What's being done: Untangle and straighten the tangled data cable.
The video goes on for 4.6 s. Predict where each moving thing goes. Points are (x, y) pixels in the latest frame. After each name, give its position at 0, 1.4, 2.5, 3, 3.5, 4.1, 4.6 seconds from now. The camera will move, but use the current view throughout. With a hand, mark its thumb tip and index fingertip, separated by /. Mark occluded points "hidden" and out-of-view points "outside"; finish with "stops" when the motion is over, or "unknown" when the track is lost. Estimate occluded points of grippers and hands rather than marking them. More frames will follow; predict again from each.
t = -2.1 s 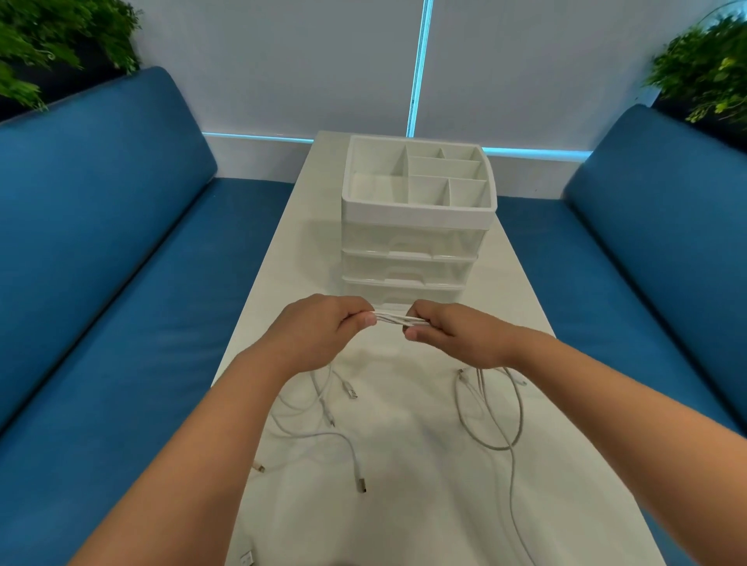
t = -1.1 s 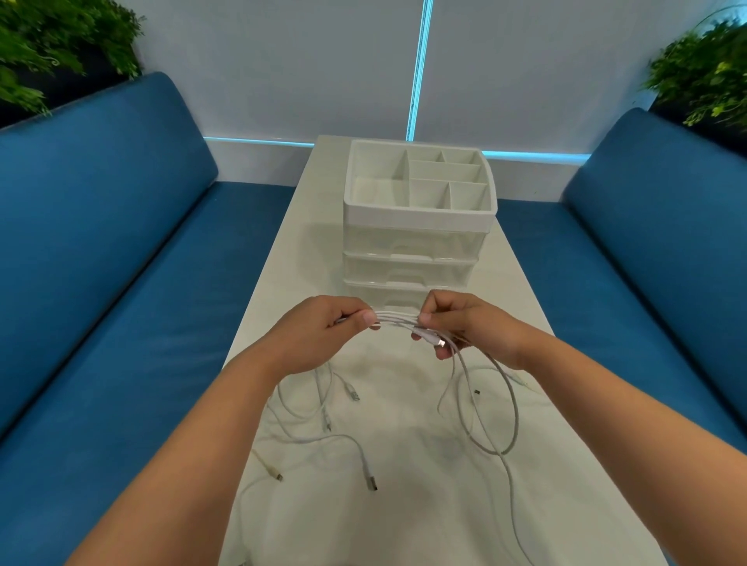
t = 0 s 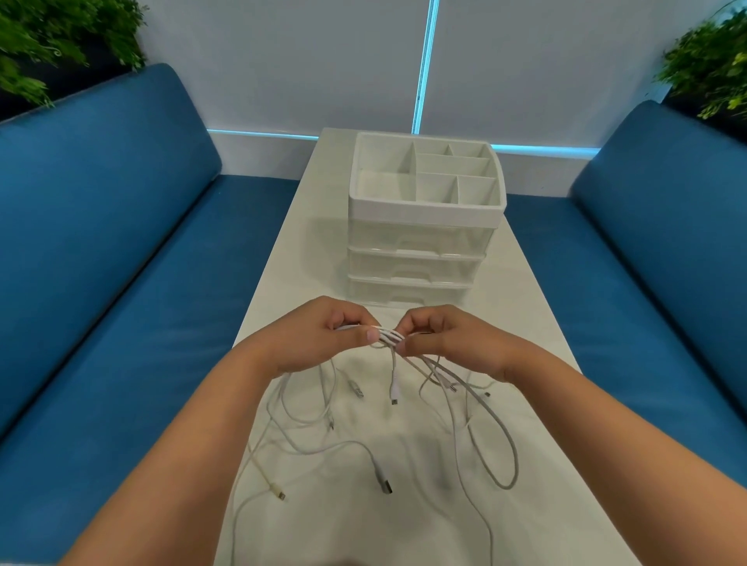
bundle of white data cables: (389, 335) (388, 321) (401, 321) (397, 331) (395, 316) (404, 316) (414, 326)
left hand: (379, 331)/(384, 340) (376, 312)/(388, 318) (395, 315)/(404, 321) (390, 316)/(383, 340) (379, 308)/(369, 320) (379, 304)/(368, 314) (388, 312)/(364, 330)
right hand: (396, 346)/(392, 349) (406, 335)/(401, 341) (402, 309)/(398, 316) (400, 320)/(415, 349) (405, 318)/(400, 342) (420, 323)/(436, 353) (438, 333)/(452, 362)

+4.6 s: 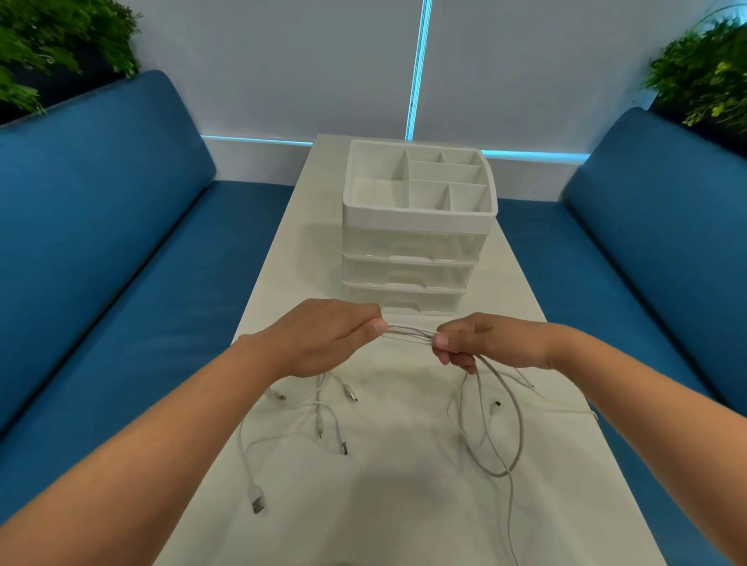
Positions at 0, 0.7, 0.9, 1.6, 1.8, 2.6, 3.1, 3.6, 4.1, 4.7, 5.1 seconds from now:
bundle of white data cables: (407, 333) (392, 324) (394, 319) (384, 317) (382, 320) (420, 324) (404, 299) (400, 286) (381, 287) (368, 287) (363, 272)
left hand: (382, 318)/(358, 336) (386, 306)/(357, 326) (381, 305)/(350, 323) (375, 290)/(339, 327) (370, 288)/(338, 323) (425, 327)/(422, 300) (406, 299)/(379, 316) (401, 268)/(359, 303) (382, 246)/(343, 282) (361, 234)/(356, 285) (357, 212)/(316, 270)
right hand: (431, 339)/(446, 367) (399, 335)/(406, 357) (400, 328)/(427, 349) (397, 319)/(422, 344) (403, 329)/(408, 346) (408, 319)/(422, 330) (431, 319)/(433, 347) (431, 302)/(458, 326) (432, 321)/(438, 342) (439, 320)/(449, 347) (449, 336)/(439, 344)

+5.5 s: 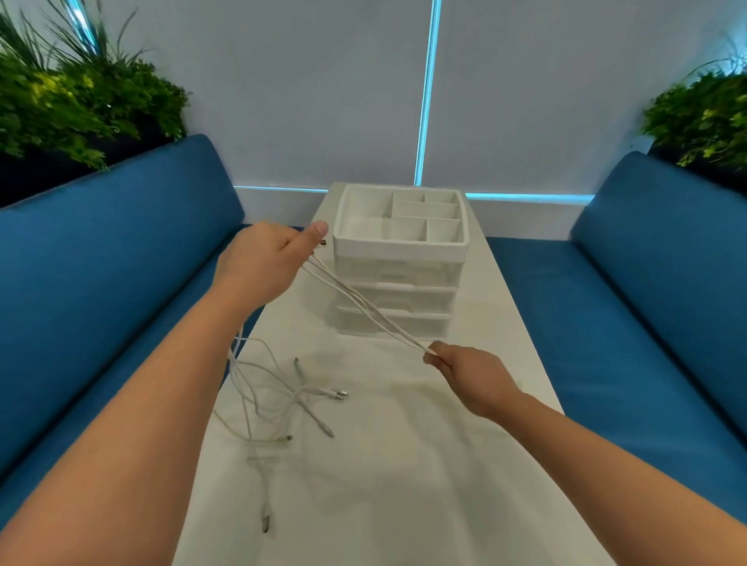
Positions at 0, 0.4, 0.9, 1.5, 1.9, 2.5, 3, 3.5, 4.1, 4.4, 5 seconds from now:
bundle of white data cables: (323, 274) (333, 290) (312, 323) (305, 316) (286, 275) (285, 248) (275, 237) (269, 234) (267, 203) (262, 146) (247, 133)
left hand: (322, 217)/(283, 265) (330, 237)/(281, 286) (324, 277)/(302, 307) (313, 273)/(289, 304) (285, 230)/(249, 277) (273, 196)/(242, 246) (260, 181)/(228, 238) (246, 180)/(227, 239) (240, 144)/(223, 201) (224, 78)/(232, 129) (199, 71)/(209, 120)
right hand: (429, 350)/(432, 363) (439, 350)/(422, 328) (384, 406)/(376, 345) (330, 338)/(343, 364) (389, 338)/(410, 356) (413, 342)/(433, 361) (419, 355)/(438, 381) (423, 366)/(448, 396) (411, 366)/(421, 396) (416, 356)/(427, 382) (428, 371)/(438, 387)

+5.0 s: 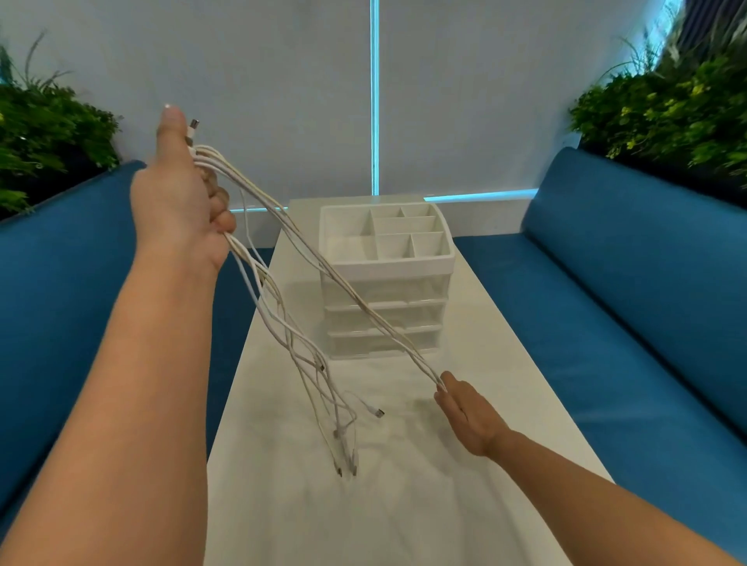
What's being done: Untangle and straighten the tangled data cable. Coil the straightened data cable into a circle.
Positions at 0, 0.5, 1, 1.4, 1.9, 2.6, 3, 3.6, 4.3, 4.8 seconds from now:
bundle of white data cables: (229, 170) (224, 191) (209, 193) (225, 199) (233, 210) (249, 216) (227, 200) (233, 192) (334, 242) (336, 236)
left hand: (174, 110)/(193, 163) (171, 136)/(192, 185) (146, 137)/(176, 188) (170, 141)/(194, 187) (188, 161)/(206, 200) (205, 167)/(220, 213) (174, 150)/(201, 192) (183, 137)/(201, 190) (311, 191)/(339, 229) (324, 197)/(342, 226)
right hand: (436, 389)/(447, 403) (437, 383)/(444, 406) (440, 371)/(447, 409) (438, 384)/(450, 418) (437, 404)/(441, 426) (440, 387)/(444, 408) (438, 380)/(435, 403) (448, 389)/(452, 425) (315, 251)/(307, 191) (343, 240)/(342, 237)

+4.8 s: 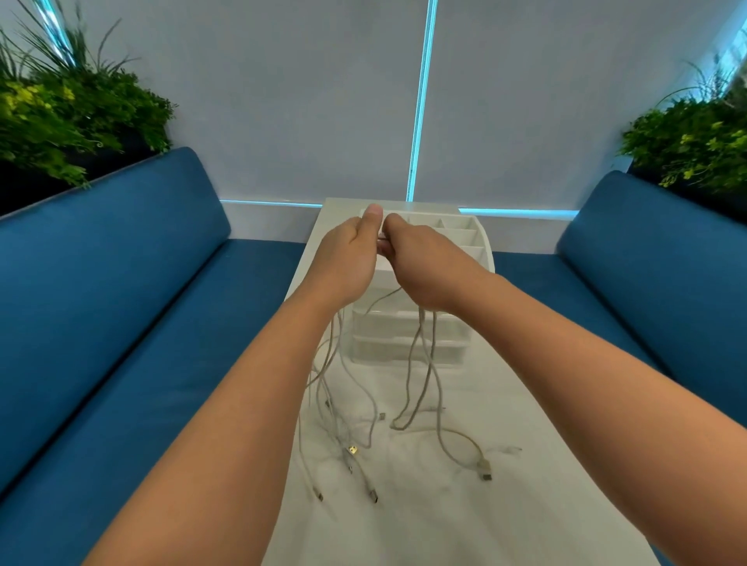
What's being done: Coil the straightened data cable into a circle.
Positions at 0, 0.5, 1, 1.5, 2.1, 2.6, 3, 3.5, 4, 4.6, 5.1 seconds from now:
bundle of white data cables: (381, 242) (385, 254) (399, 230) (393, 299) (414, 235) (451, 204) (457, 214) (496, 212) (460, 290) (440, 358) (437, 378)
left hand: (374, 202)/(388, 232) (376, 234)/(384, 233) (375, 268)/(392, 276) (386, 280)/(402, 281) (377, 291)/(381, 302) (366, 326)/(360, 351) (357, 330)/(350, 350) (348, 340)/(320, 368) (307, 277)/(285, 318) (368, 259)/(337, 294) (350, 273)/(318, 309)
right hand: (387, 246)/(386, 244) (390, 254)/(389, 263) (408, 224)/(421, 243) (390, 289)/(381, 260) (399, 249)/(426, 253) (439, 212)/(465, 222) (445, 221)/(470, 232) (497, 217)/(520, 228) (476, 300)/(488, 315) (427, 403)/(447, 372) (355, 313)/(368, 324)

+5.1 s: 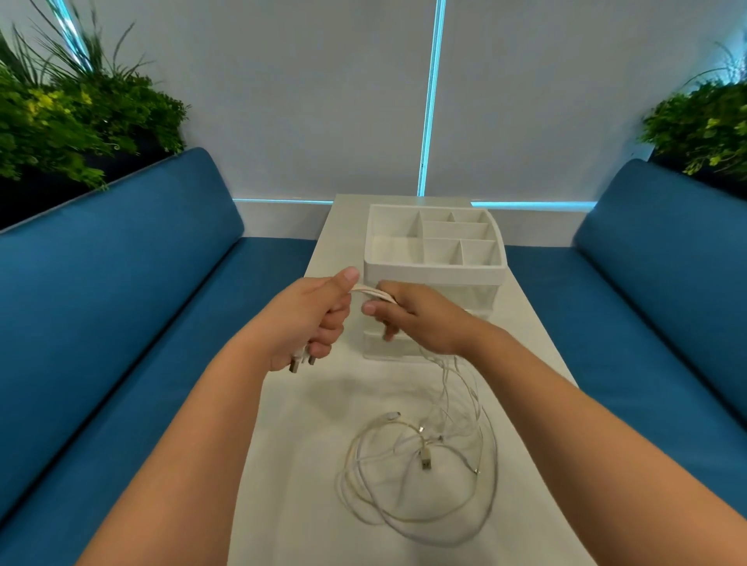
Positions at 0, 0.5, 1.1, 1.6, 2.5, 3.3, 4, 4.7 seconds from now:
bundle of white data cables: (447, 373) (450, 366) (455, 358) (443, 375) (429, 374) (416, 422) (417, 421) (413, 414)
left hand: (358, 268)/(327, 305) (360, 310)/(378, 344) (376, 296)/(380, 325) (378, 294)/(374, 327) (355, 253)/(379, 272) (346, 282)/(371, 291) (374, 313)/(385, 309) (394, 320)/(382, 390)
right hand: (364, 308)/(377, 319) (387, 274)/(420, 307) (410, 273)/(420, 305) (388, 286)/(409, 319) (396, 293)/(408, 317) (350, 382)/(357, 368) (373, 379)/(366, 371) (387, 381)/(397, 356)

